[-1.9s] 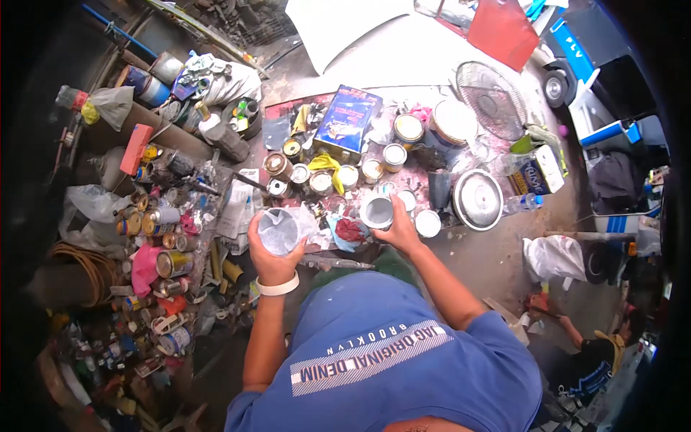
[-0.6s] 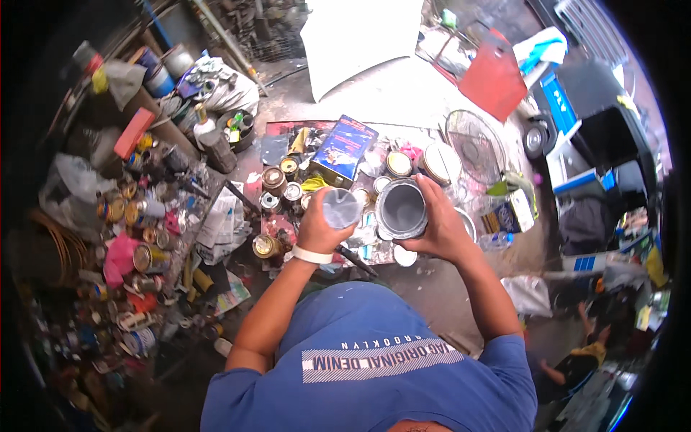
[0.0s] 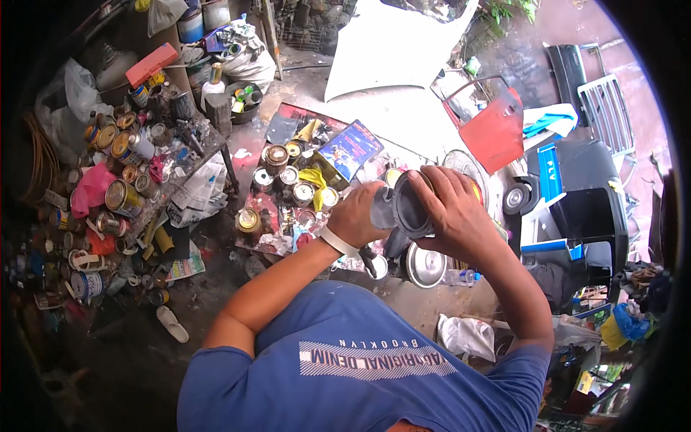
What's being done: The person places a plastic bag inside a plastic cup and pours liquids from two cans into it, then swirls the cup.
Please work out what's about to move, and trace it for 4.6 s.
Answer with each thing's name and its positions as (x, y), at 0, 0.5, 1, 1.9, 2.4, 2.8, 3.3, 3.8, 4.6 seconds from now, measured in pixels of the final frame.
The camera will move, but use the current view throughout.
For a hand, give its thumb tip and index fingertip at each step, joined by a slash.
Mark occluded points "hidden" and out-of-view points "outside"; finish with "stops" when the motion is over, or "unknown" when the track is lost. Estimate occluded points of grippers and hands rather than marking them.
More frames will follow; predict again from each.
clear plastic cup lined with a plastic bag: (383, 208) (391, 211) (396, 213) (401, 214) (401, 214) (404, 213) (405, 216) stops
larger can of grey paint: (419, 204) (426, 198) (434, 199) (447, 202) (450, 204) (453, 205) (455, 207) (457, 210) (462, 211)
left hand: (390, 228)/(381, 183) (397, 231)/(389, 186) (402, 234)/(395, 188) (407, 238)/(398, 188) (410, 238)/(398, 188) (414, 239)/(402, 187) (413, 239)/(404, 190) stops
right hand: (422, 239)/(411, 174) (430, 229)/(416, 167) (438, 229)/(429, 168) (449, 229)/(442, 171) (452, 229)/(447, 173) (455, 231)/(451, 176) (457, 234)/(452, 178) (459, 235)/(455, 181) (463, 235)/(460, 182)

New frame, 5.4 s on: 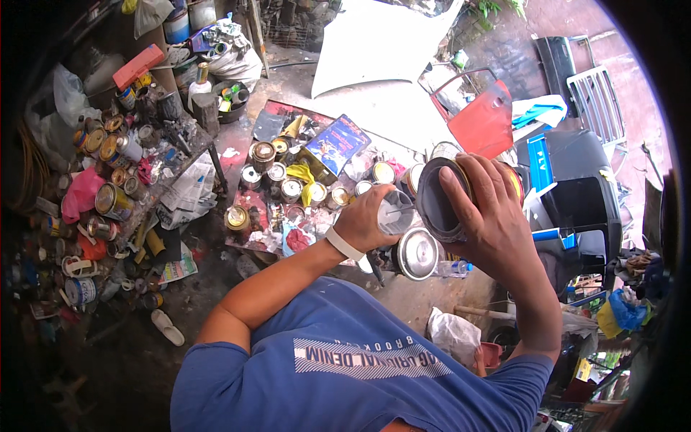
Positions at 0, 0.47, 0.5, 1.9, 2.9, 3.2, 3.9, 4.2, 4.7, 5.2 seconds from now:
clear plastic cup lined with a plastic bag: (395, 213) (398, 213) (398, 213) (251, 239) (238, 298) (225, 295) (261, 239) (293, 231) (308, 231) (284, 210)
larger can of grey paint: (449, 199) (450, 202) (450, 203) (379, 221) (303, 218) (258, 194) stops
left hand: (400, 234)/(391, 187) (403, 235)/(396, 187) (403, 235)/(396, 187) (271, 247)/(234, 217) (261, 294)/(209, 288) (250, 291)/(196, 283) (285, 246)/(241, 213) (305, 242)/(282, 204) (325, 246)/(297, 206) (298, 228)/(275, 181)
right hand: (451, 222)/(442, 171) (450, 226)/(443, 173) (449, 227)/(445, 173) (368, 234)/(398, 207) (302, 237)/(312, 199) (259, 215)/(267, 177) (362, 280)/(360, 278) (369, 278)/(363, 276) (366, 270)/(366, 270) (380, 269)/(378, 270)

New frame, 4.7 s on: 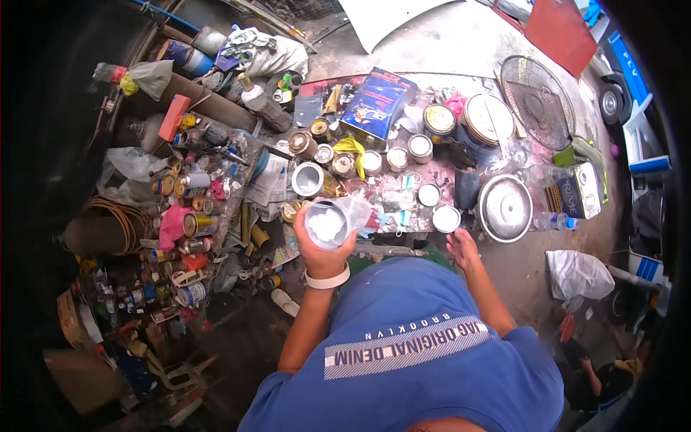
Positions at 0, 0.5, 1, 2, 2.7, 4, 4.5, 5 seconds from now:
clear plastic cup lined with a plastic bag: (326, 224) (293, 211) (224, 229) (213, 237) (219, 236) (295, 245) (315, 277) (312, 294)
round metal can lid: (446, 219) (450, 223) (341, 185) (305, 178) stops
left hand: (353, 233)/(307, 203) (317, 222)/(270, 191) (252, 240)/(208, 209) (235, 242)/(198, 223) (239, 241)/(203, 222) (315, 260)/(283, 222) (335, 294)/(295, 255) (333, 305)/(292, 276)
right hand: (455, 231)/(455, 231) (463, 232)/(461, 233) (360, 199)/(366, 196) (311, 202)/(312, 196) (324, 221)/(323, 213) (324, 276)/(308, 267) (345, 297)/(336, 295) (341, 313)/(334, 309)

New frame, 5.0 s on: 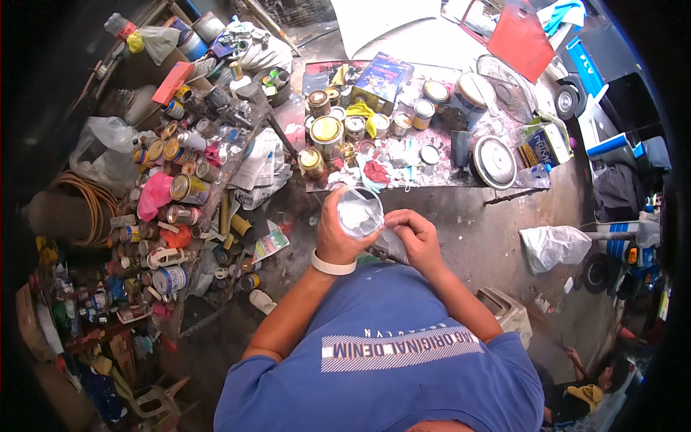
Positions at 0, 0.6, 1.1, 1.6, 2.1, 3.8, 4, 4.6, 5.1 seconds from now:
clear plastic cup lined with a plastic bag: (360, 212) (360, 230) (353, 228) (282, 206) (229, 179) (254, 170) (286, 161) (317, 153) (313, 154)
small gold can with yellow label: (311, 162) (311, 162) (311, 162) (311, 162) (311, 166) (330, 171) (344, 162) (325, 129) (315, 126)
left hand: (380, 228)/(342, 187) (375, 243)/(343, 210) (370, 241)/(336, 209) (304, 216)/(263, 188) (248, 191)/(215, 160) (268, 187)/(242, 148) (298, 182)/(277, 137) (323, 178)/(310, 127) (320, 178)/(306, 128)
right hand: (393, 229)/(387, 225) (377, 249)/(378, 244) (374, 244)/(374, 237) (350, 185)/(351, 174) (313, 162)/(311, 156) (314, 176)/(337, 158) (337, 183)/(351, 143) (350, 155)/(325, 99) (345, 150)/(315, 98)

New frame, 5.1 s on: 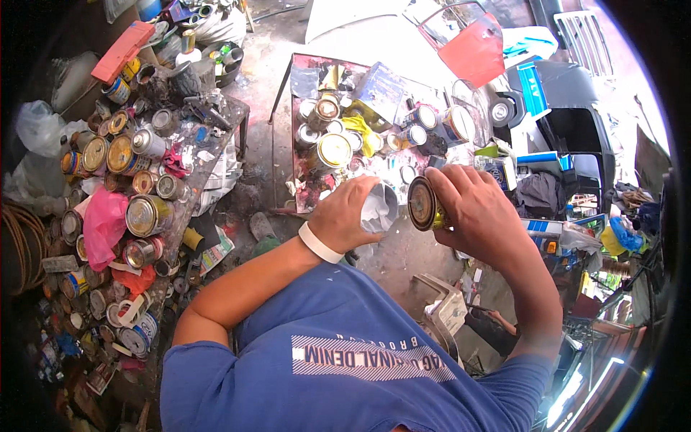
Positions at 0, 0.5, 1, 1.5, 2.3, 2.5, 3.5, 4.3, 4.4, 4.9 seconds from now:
right hand: (447, 231)/(433, 173) (444, 234)/(434, 181) (449, 223)/(439, 192) (451, 224)/(442, 192) (449, 226)/(438, 193) (448, 232)/(435, 190) (450, 234)/(436, 188) (450, 222)/(437, 190) stops

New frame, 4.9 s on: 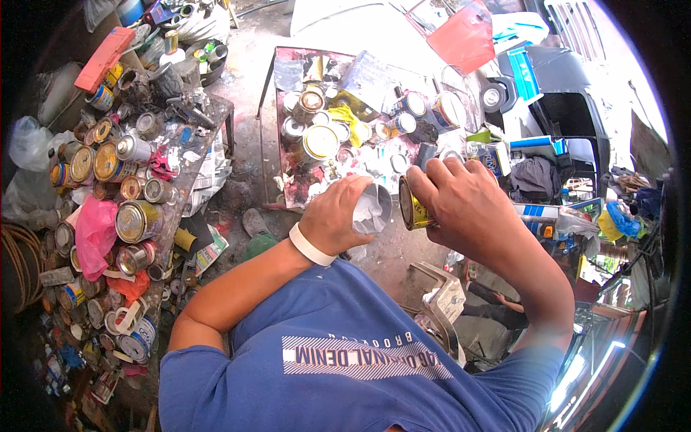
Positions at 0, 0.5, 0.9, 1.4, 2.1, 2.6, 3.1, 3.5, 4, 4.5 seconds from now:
right hand: (438, 209)/(422, 178) (438, 202)/(424, 179) (439, 203)/(424, 180) (439, 207)/(425, 181) (434, 212)/(416, 179) (431, 207)/(414, 175) (435, 215)/(421, 174) (405, 226)/(425, 178) (423, 226)/(433, 168) (435, 211)/(425, 177)

